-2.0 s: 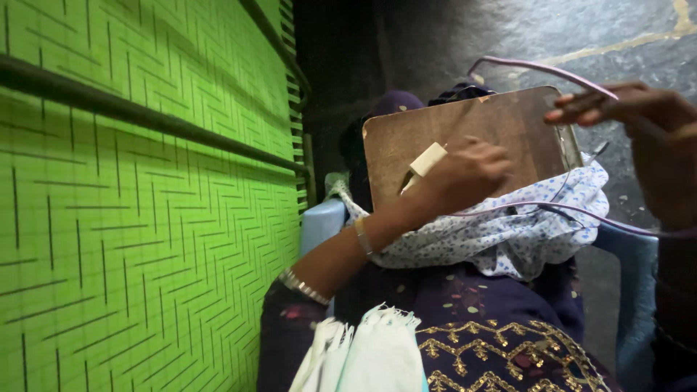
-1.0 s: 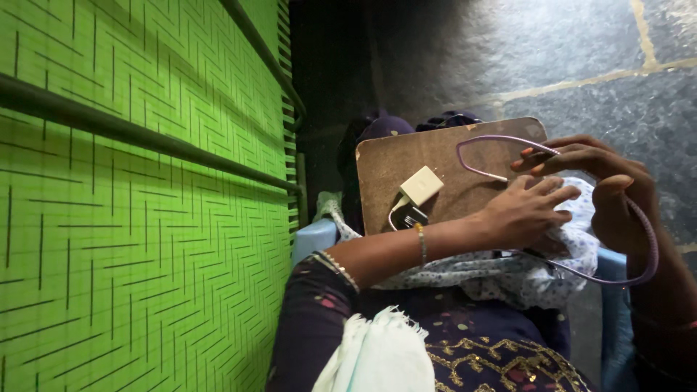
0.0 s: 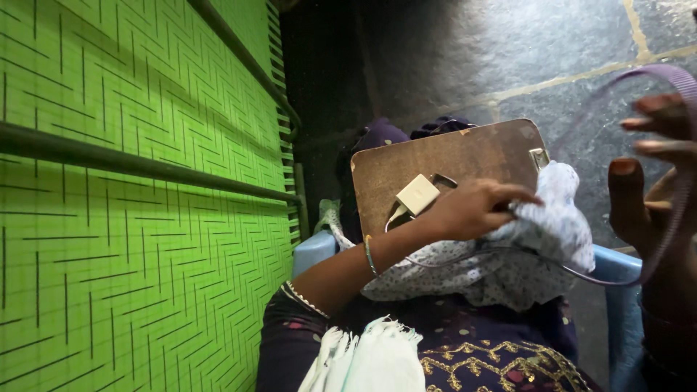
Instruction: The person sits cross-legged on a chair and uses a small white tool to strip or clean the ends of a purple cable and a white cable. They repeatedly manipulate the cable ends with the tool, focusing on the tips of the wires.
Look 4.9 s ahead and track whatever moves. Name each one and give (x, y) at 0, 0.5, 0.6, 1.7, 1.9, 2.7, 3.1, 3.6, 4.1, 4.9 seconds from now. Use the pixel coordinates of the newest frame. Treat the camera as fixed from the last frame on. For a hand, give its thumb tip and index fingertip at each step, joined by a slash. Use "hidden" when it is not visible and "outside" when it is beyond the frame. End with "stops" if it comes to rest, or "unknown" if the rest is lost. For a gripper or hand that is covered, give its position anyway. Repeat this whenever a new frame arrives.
purple charging cable with white adapter: (686, 163) (629, 134) (609, 143) (562, 173) (567, 179) (524, 191) (501, 197) (470, 192) (442, 211) (481, 217)
white cloth with blue floral print: (523, 248) (518, 235) (520, 240) (537, 240) (533, 257) (517, 234) (490, 220) stops
black pen: (445, 181) (440, 140) (472, 140) (491, 141) stops
left hand: (512, 220)/(531, 207) (518, 222)/(502, 210) (524, 238)/(513, 227) (502, 249)/(509, 231) (505, 265)/(512, 250) (495, 227)/(500, 210) (497, 197)/(499, 184) (457, 182)/(468, 157) (396, 120)/(426, 110) (461, 159)/(468, 151)
right hand: (610, 157)/(635, 135) (578, 146)/(589, 145) (570, 138)/(570, 148) (516, 137)/(511, 131) (535, 154)/(531, 149) (500, 166)/(486, 146) (485, 183)/(462, 164) (482, 205)/(457, 189) (462, 242)/(448, 228) (482, 159)/(472, 158)

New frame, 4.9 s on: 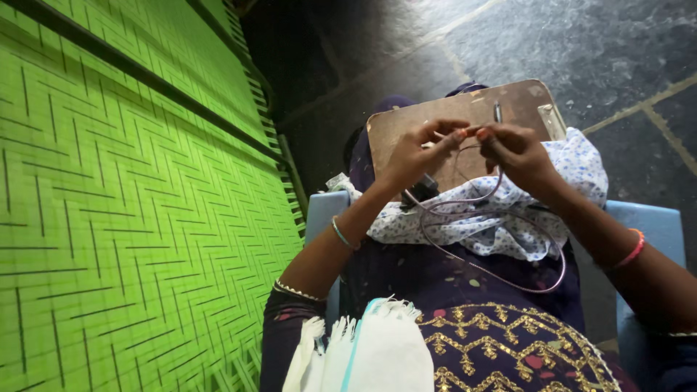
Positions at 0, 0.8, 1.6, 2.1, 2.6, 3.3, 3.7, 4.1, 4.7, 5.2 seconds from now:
purple charging cable with white adapter: (485, 198) (483, 205) (479, 202) (505, 170) (472, 147) (478, 127) (490, 93) (513, 62) (522, 53) (483, 127)
left hand: (461, 139)/(467, 130) (456, 133)/(458, 130) (437, 122)/(440, 117) (385, 93)/(405, 86) (353, 87)/(364, 79) (365, 93)/(367, 83) (377, 92)/(379, 80) (446, 161)/(448, 139) (442, 176)/(443, 167) (457, 138)/(451, 97)
right hand: (483, 137)/(472, 137) (469, 142)/(460, 146) (470, 145)/(458, 146) (502, 123)/(494, 144) (481, 151)/(469, 169) (494, 142)/(479, 146) (513, 117)/(495, 118) (575, 72)/(553, 80) (590, 68)/(570, 77) (498, 136)/(491, 151)

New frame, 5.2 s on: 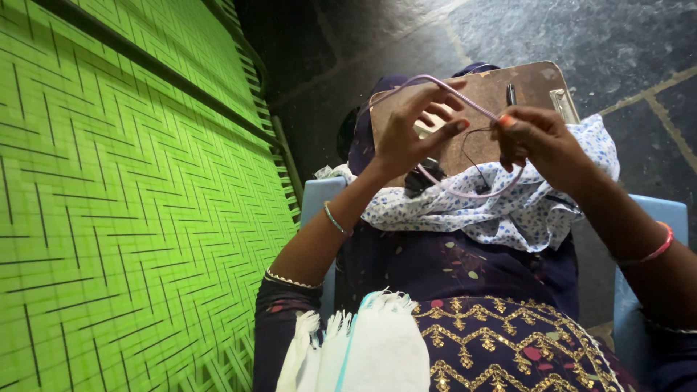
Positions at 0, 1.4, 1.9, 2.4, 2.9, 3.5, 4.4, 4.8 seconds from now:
purple charging cable with white adapter: (492, 117) (517, 201) (480, 205) (480, 209) (480, 211) (480, 208) (486, 209) (486, 203)
left hand: (465, 128)/(461, 84) (508, 209)/(517, 206) (454, 125)/(464, 118) (467, 131)/(474, 125) (472, 134)/(477, 121) (472, 129)/(474, 123) (475, 139)/(481, 127) (471, 138)/(480, 129)
right hand: (508, 126)/(499, 142) (633, 68)/(593, 89) (487, 147)/(480, 138) (488, 143)/(480, 143) (500, 130)/(490, 145) (497, 131)/(482, 135) (499, 135)/(486, 152) (502, 132)/(491, 151)

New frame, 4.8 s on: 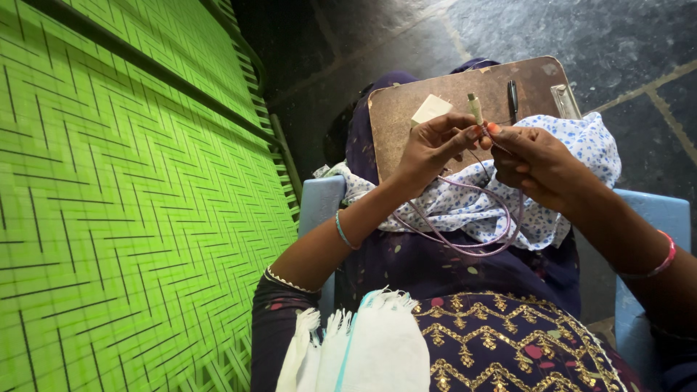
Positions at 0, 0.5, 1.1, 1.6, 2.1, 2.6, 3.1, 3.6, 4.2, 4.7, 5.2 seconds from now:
purple charging cable with white adapter: (485, 201) (480, 213) (477, 194) stops
left hand: (469, 136)/(479, 127) (472, 135)/(466, 108) (474, 146)/(468, 136) (471, 153)/(462, 147) (467, 147)/(471, 135) (472, 149)/(470, 139) (474, 140)/(472, 132) (466, 124)/(475, 115) (465, 124)/(476, 119) (473, 130)/(479, 123) (481, 154)/(488, 141)
right hand: (501, 130)/(489, 149) (498, 134)/(490, 133) (484, 145)/(490, 137) (474, 152)/(484, 148) (480, 145)/(487, 137) (477, 143)/(487, 137) (484, 135)/(492, 129) (499, 128)/(495, 117) (492, 139)/(494, 126) (485, 143)/(494, 130) (500, 155)/(495, 151)

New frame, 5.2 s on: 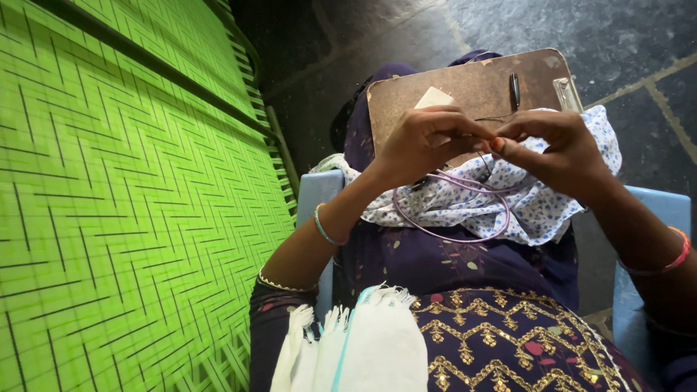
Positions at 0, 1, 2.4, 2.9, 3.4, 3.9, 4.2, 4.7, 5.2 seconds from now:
left hand: (480, 149)/(487, 136) (479, 145)/(484, 125) (475, 130)/(462, 126) (454, 140)/(443, 136) (472, 134)/(485, 143) (468, 128)/(467, 137) (459, 125)/(469, 131) (479, 146)/(480, 132) (475, 131)/(488, 126)
right hand: (499, 151)/(494, 146) (493, 131)/(481, 144) (485, 123)/(489, 117) (474, 152)/(470, 149) (488, 126)/(493, 122) (472, 145)/(474, 141) (477, 154)/(476, 147) (497, 126)/(495, 119) (506, 110)/(504, 107)

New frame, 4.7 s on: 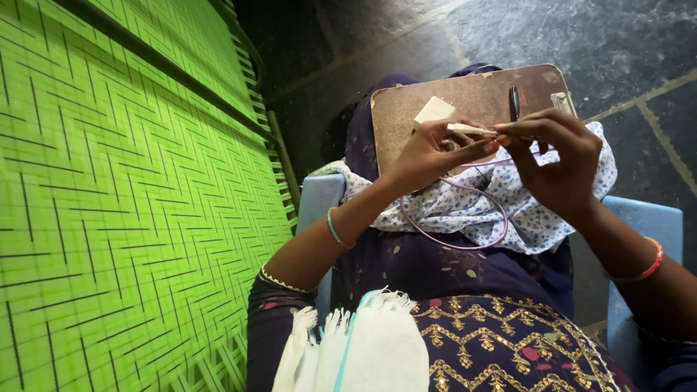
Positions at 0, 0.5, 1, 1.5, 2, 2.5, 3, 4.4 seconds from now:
left hand: (487, 153)/(487, 140) (483, 138)/(496, 134) (475, 141)/(460, 137) (480, 157)/(494, 170) (468, 140)/(486, 141) (491, 154)/(497, 117) (499, 153)/(496, 127) (479, 140)/(461, 144)
right hand: (505, 134)/(504, 127) (515, 119)/(513, 115) (489, 152)/(478, 144) (497, 144)/(495, 140) (517, 133)/(512, 130) (508, 125)/(510, 118) (513, 124)/(525, 107) (489, 145)/(491, 127)

